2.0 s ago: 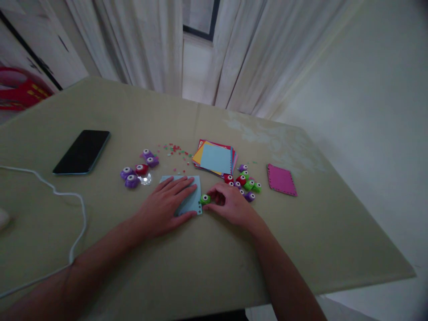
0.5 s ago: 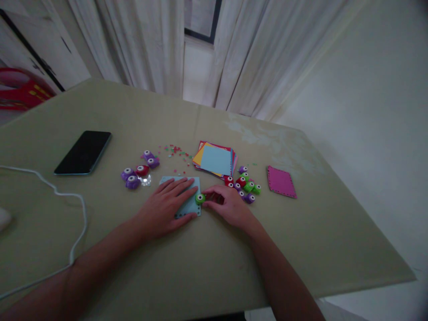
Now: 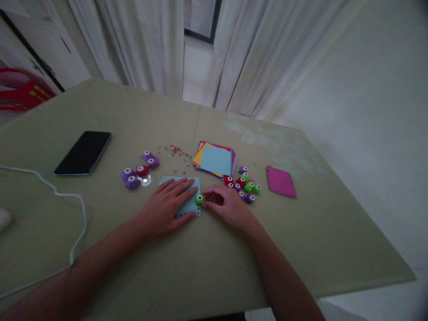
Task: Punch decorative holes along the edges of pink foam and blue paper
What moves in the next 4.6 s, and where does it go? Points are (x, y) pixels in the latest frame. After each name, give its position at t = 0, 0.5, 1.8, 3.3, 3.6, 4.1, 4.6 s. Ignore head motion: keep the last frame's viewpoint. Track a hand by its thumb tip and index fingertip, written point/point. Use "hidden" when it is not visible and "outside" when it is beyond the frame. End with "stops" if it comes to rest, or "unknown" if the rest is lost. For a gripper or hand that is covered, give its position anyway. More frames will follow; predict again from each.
green craft punch: (200, 200) (200, 199) (199, 200) (211, 192) (221, 190) (238, 187) (238, 187)
purple craft punch: (153, 162) (153, 162) (153, 162) (153, 162) (153, 162) (171, 163) (213, 182)
right hand: (201, 205)/(201, 197) (201, 200)/(202, 193) (200, 198)/(207, 196) (208, 195)/(210, 190) (189, 179)/(188, 175) (161, 167)/(161, 161) (207, 183)/(209, 179)

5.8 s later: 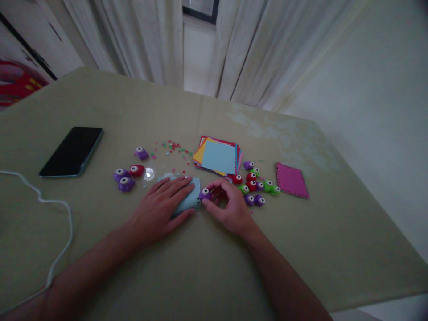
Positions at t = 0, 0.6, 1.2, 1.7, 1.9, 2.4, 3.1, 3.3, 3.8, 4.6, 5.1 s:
right hand: (203, 201)/(205, 190) (206, 203)/(205, 195) (210, 201)/(207, 192) (209, 200)/(207, 192) (208, 200)/(206, 192) (205, 204)/(201, 196) (202, 203)/(200, 194) (202, 204)/(200, 195) (203, 204)/(200, 193) (199, 196)/(205, 193) (192, 198)/(204, 195)

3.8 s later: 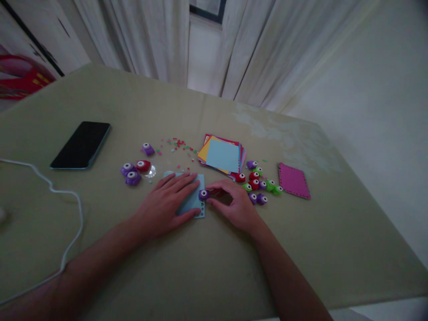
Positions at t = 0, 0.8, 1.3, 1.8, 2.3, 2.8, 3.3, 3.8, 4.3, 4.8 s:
purple craft punch: (204, 194) (204, 196) (203, 195) (204, 193) (204, 194) (229, 186) (233, 182) stops
red craft punch: (143, 166) (143, 166) (143, 166) (143, 166) (143, 166) (143, 166) (143, 166) (173, 163) (210, 189) (210, 191)
left hand: (198, 210)/(200, 183) (199, 210)/(201, 187) (199, 209)/(201, 187) (199, 209)/(201, 187) (199, 210)/(202, 187) (197, 209)/(202, 186) (195, 213)/(200, 192) (197, 214)/(199, 192) (195, 202)/(201, 185) (195, 200)/(200, 183)
right hand: (207, 200)/(205, 190) (203, 192)/(209, 190) (196, 194)/(208, 192) (199, 196)/(210, 194) (197, 193)/(208, 187) (228, 187)/(226, 182) (160, 180)/(155, 172) (167, 172)/(168, 162) (203, 193)/(206, 186) (205, 198)/(208, 189)

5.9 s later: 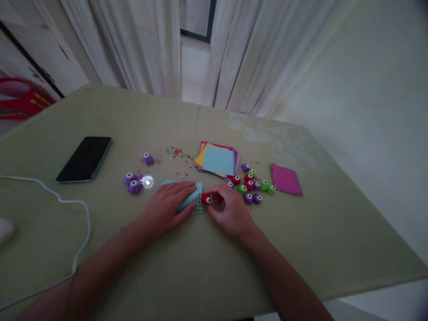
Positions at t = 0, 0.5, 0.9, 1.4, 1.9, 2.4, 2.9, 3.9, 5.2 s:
left hand: (195, 204)/(198, 188) (195, 204)/(198, 189) (195, 204)/(199, 189) (195, 204)/(199, 189) (195, 203)/(198, 189) (196, 209)/(200, 191) (197, 215)/(201, 192) stops
right hand: (211, 204)/(206, 197) (208, 203)/(207, 196) (208, 203)/(207, 197) (209, 204)/(207, 198) (208, 205)/(206, 200) (205, 203)/(205, 197) (207, 203)/(204, 196) (204, 195)/(208, 196) (204, 199)/(208, 198)

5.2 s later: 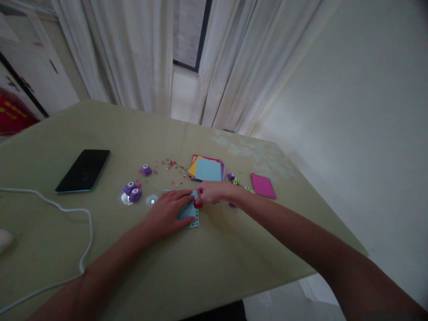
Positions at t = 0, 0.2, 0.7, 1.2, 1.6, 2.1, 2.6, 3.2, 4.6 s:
red craft punch: (198, 203) (197, 205) (198, 204) (198, 203) (202, 202) (219, 201) (235, 201) stops
purple craft punch: (146, 170) (146, 170) (146, 170) (146, 170) (146, 170) (146, 170) (152, 168) (210, 185) (203, 200)
right hand: (197, 204)/(200, 203) (196, 205)/(199, 204) (198, 205)/(200, 204) (197, 203)/(202, 202) (201, 201)/(199, 200) (184, 186)/(182, 186) (147, 170)/(146, 166) (207, 187)/(206, 183) (203, 204)/(201, 196)

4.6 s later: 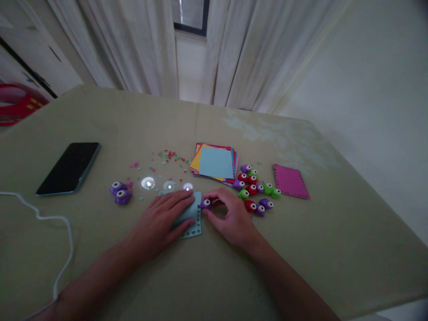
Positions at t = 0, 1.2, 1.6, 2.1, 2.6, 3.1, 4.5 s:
right hand: (206, 209)/(203, 200) (203, 209)/(202, 200) (202, 209)/(202, 201) (201, 211)/(204, 197) (200, 212)/(203, 200) (200, 211)/(204, 199) (199, 203)/(203, 199)

